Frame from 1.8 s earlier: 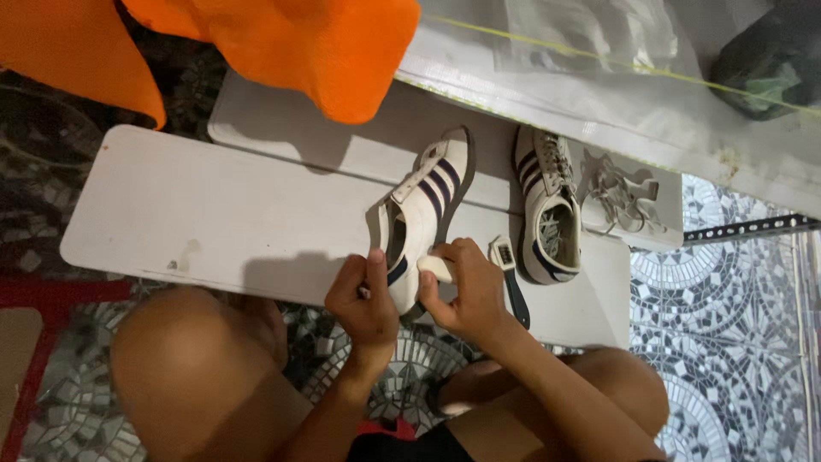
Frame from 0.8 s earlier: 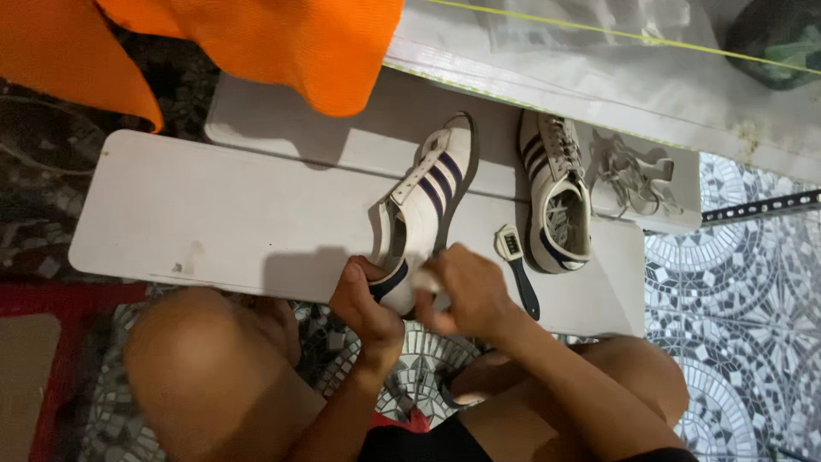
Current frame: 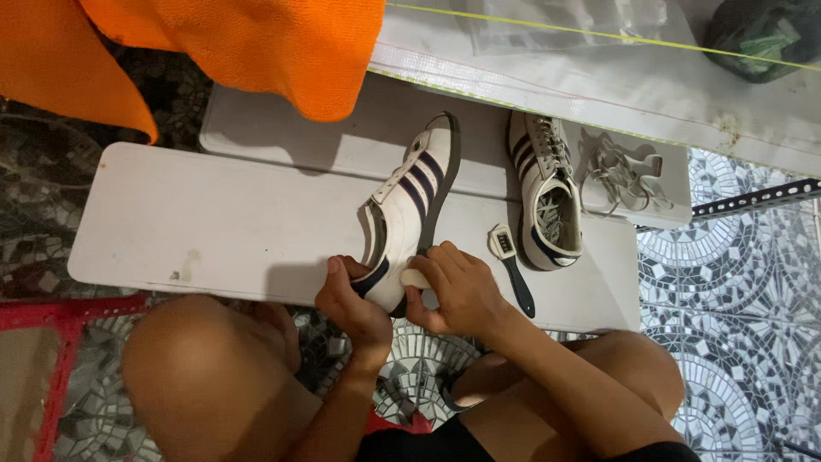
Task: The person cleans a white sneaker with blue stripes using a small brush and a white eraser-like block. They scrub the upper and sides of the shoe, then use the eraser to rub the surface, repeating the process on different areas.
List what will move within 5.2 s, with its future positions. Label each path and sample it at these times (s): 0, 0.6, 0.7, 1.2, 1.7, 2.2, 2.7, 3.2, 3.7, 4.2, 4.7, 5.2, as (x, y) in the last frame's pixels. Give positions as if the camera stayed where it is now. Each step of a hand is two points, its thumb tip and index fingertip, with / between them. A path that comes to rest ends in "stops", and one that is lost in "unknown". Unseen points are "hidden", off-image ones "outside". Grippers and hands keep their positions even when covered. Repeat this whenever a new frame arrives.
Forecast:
white eraser block: (417, 281) (423, 260) (424, 261) (426, 258) (405, 302) (422, 270) (421, 273) (406, 303) (418, 291) (422, 289) (426, 271) (428, 264)
right hand: (408, 286)/(410, 267) (413, 272)/(415, 248) (415, 271)/(415, 247) (415, 264)/(420, 244) (392, 319)/(402, 290) (413, 277)/(415, 256) (409, 283)/(413, 262) (394, 316)/(404, 294) (408, 310)/(423, 296) (410, 305)/(419, 278) (419, 290)/(428, 268) (419, 274)/(422, 252)

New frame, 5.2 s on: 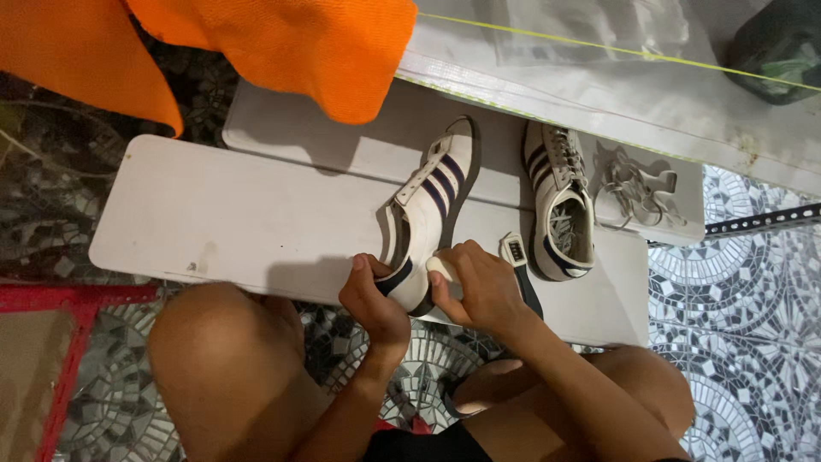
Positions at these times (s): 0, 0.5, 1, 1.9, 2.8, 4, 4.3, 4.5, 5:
unlaced white sneaker with blue stripes: (427, 210) (428, 212) (430, 210) (438, 215) (423, 227) (420, 230) (420, 229) (418, 228) (427, 230)
white eraser block: (441, 268) (446, 276) (429, 305) (461, 269) (464, 272) (440, 324) (457, 288) (447, 316) (473, 285)
left hand: (353, 258)/(390, 285) (355, 260)/(393, 287) (351, 260)/(393, 286) (389, 262)/(416, 286) (363, 283)/(403, 294) (374, 289)/(408, 300) (366, 287)/(416, 298) (366, 289)/(403, 299) (373, 289)/(410, 304)
right hand: (433, 277)/(436, 256) (437, 289)/(447, 274) (421, 323)/(436, 312) (452, 273)/(456, 253) (464, 266)/(456, 264) (437, 337)/(451, 348) (461, 297)/(469, 300) (455, 330)/(439, 313) (486, 292)/(481, 282)

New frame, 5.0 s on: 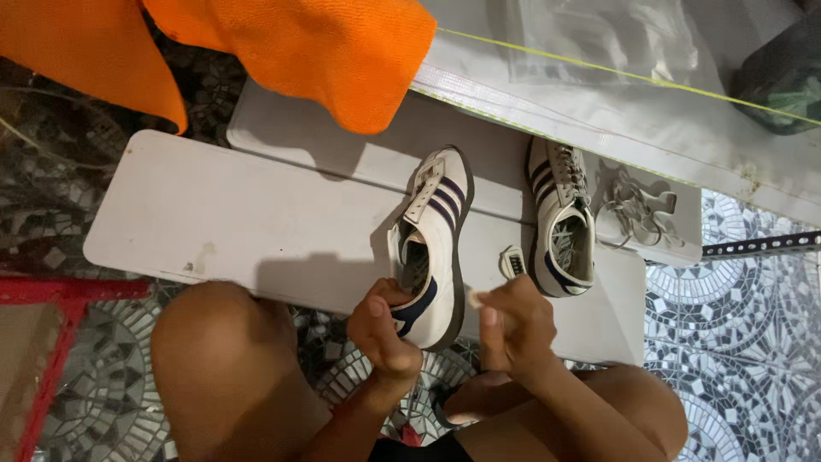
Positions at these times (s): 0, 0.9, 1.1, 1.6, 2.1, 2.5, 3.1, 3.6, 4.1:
white eraser block: (477, 299) (463, 295) (462, 298) (457, 316) (459, 287) (449, 300) (458, 296) (639, 265) (590, 307)
left hand: (377, 300)/(413, 315) (375, 302)/(409, 317) (371, 300)/(411, 311) (370, 303)/(409, 312) (359, 297)/(404, 322) (344, 295)/(398, 316) (347, 295)/(395, 312) (346, 291)/(387, 303) (346, 289)/(387, 317)
right hand: (490, 307)/(485, 297) (475, 294)/(466, 295) (473, 298)/(467, 299) (459, 312)/(454, 317) (473, 281)/(462, 282) (461, 299)/(450, 300) (464, 282)/(453, 284) (643, 261)/(640, 254) (592, 301)/(589, 285)

